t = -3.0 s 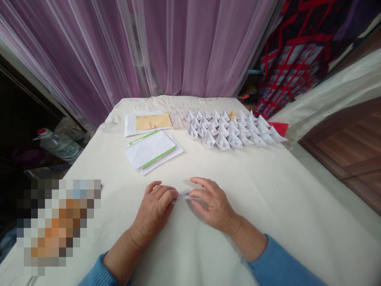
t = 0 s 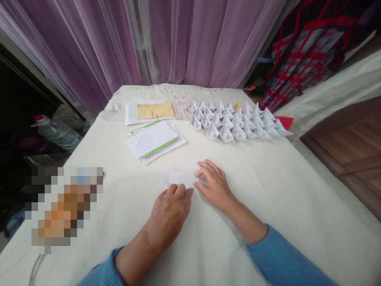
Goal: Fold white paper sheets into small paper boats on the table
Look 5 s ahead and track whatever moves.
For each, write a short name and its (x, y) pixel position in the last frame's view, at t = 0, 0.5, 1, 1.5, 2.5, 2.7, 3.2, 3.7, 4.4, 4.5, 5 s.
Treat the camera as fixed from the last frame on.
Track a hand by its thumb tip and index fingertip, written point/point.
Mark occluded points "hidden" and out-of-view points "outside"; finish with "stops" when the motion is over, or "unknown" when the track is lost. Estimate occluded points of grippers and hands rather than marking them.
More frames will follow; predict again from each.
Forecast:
folded white paper: (180, 180) (181, 178) (180, 180) (180, 180) (180, 184) (178, 180) (176, 177) (182, 183) (188, 172) stops
left hand: (185, 200)/(190, 193) (189, 200)/(192, 188) (189, 204)/(191, 193) (189, 203)/(189, 196) (166, 174)/(166, 174) (163, 171)/(162, 174) (165, 172)/(162, 176) (169, 177)/(167, 168) (178, 191)/(185, 180) (178, 190)/(184, 179) (180, 188)/(185, 179)
right hand: (197, 183)/(197, 178) (197, 182)/(196, 178) (195, 184)/(196, 179) (198, 182)/(196, 177) (204, 177)/(201, 174) (205, 177)/(201, 170) (189, 194)/(181, 186) (202, 184)/(191, 184) (204, 177)/(194, 170) (201, 179)/(193, 171) (198, 178)/(192, 175)

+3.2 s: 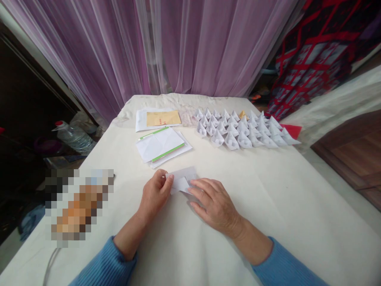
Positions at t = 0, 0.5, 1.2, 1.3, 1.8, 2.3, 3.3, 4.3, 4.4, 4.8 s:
folded white paper: (182, 181) (187, 188) (193, 177) (192, 178) (192, 177) (192, 175) stops
left hand: (171, 175)/(169, 180) (175, 181)/(174, 173) (183, 195)/(190, 185) (183, 194)/(190, 184) (185, 193)/(190, 183) (189, 189)/(191, 187) (186, 190)/(184, 192) stops
right hand: (195, 198)/(187, 190) (208, 189)/(196, 188) (210, 183)/(200, 175) (206, 184)/(198, 176) (204, 183)/(198, 181) (203, 184)/(197, 183) (193, 188)/(191, 191) stops

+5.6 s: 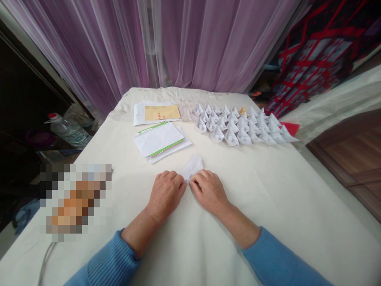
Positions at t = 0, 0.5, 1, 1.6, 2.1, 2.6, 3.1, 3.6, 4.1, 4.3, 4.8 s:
left hand: (185, 184)/(182, 186) (184, 183)/(180, 186) (183, 183)/(180, 186) (182, 183)/(180, 185) (180, 182)/(181, 184) (180, 182)/(181, 184) (180, 181)/(180, 184) (183, 182)/(181, 183) (179, 182)/(180, 183) (177, 178)/(177, 176) (177, 176)/(175, 167)

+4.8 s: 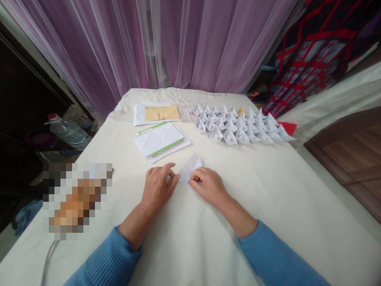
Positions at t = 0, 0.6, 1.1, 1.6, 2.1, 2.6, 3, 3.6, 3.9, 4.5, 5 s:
folded white paper: (189, 168) (192, 172) (194, 173) (194, 171) (193, 174) (196, 174) (196, 173) (196, 167) (194, 165) (188, 169) (188, 169)
left hand: (177, 175)/(175, 166) (189, 186)/(189, 183) (192, 191)/(191, 187) (191, 192)/(194, 185) (190, 192)/(194, 182) (190, 191)/(192, 186) (189, 188)/(191, 186) (187, 185)/(189, 182) (185, 180)/(184, 170) (180, 183)/(180, 185) (179, 181)/(176, 184)
right hand: (191, 181)/(193, 183) (193, 180)/(194, 183) (203, 177)/(199, 176) (196, 173)/(192, 167) (194, 176)/(188, 169) (200, 171)/(199, 161) (201, 172)/(207, 162) (208, 157)/(207, 156) (202, 166)/(194, 166) (185, 180)/(186, 185) (184, 180)/(184, 182)

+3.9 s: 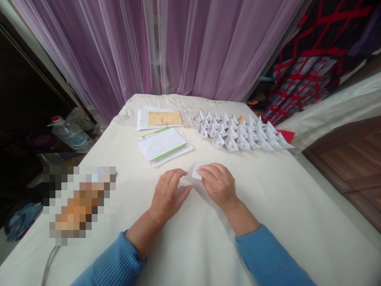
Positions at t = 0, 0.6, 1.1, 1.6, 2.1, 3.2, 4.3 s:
folded white paper: (198, 171) (191, 174) (191, 174) (190, 175) (188, 177) (188, 181) (187, 180)
left hand: (189, 185)/(188, 175) (183, 188)/(183, 190) (182, 186)/(179, 189) (180, 190)/(180, 190) (180, 189)/(179, 184) (179, 183)/(183, 181) (179, 184)/(182, 183)
right hand: (206, 172)/(199, 172) (188, 185)/(189, 190) (187, 185)/(187, 187) (189, 189)/(187, 188) (196, 187)/(188, 183) (196, 185)/(189, 176) (192, 183)/(186, 182)

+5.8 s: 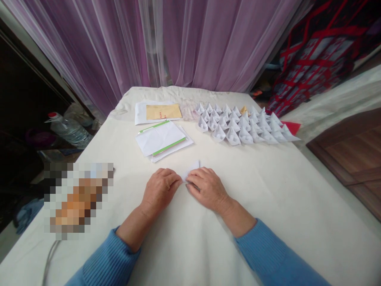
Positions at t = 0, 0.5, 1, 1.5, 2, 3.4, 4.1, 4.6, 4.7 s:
folded white paper: (186, 173) (186, 173) (186, 173) (185, 173) (185, 174) (194, 186) stops
left hand: (180, 180)/(181, 183) (179, 179)/(179, 181) (174, 179)/(177, 178) (172, 179)/(174, 178) (170, 179)/(175, 180) (188, 186)/(185, 182) (190, 190)/(188, 181) (191, 191)/(188, 182) (194, 191)/(187, 183)
right hand: (188, 183)/(187, 183) (189, 184)/(184, 183) (187, 188)/(183, 185) (183, 189)/(179, 184) (191, 185)/(187, 187) (206, 180)/(201, 177) (208, 195)/(201, 195) (205, 190)/(205, 195) (205, 190)/(205, 195)

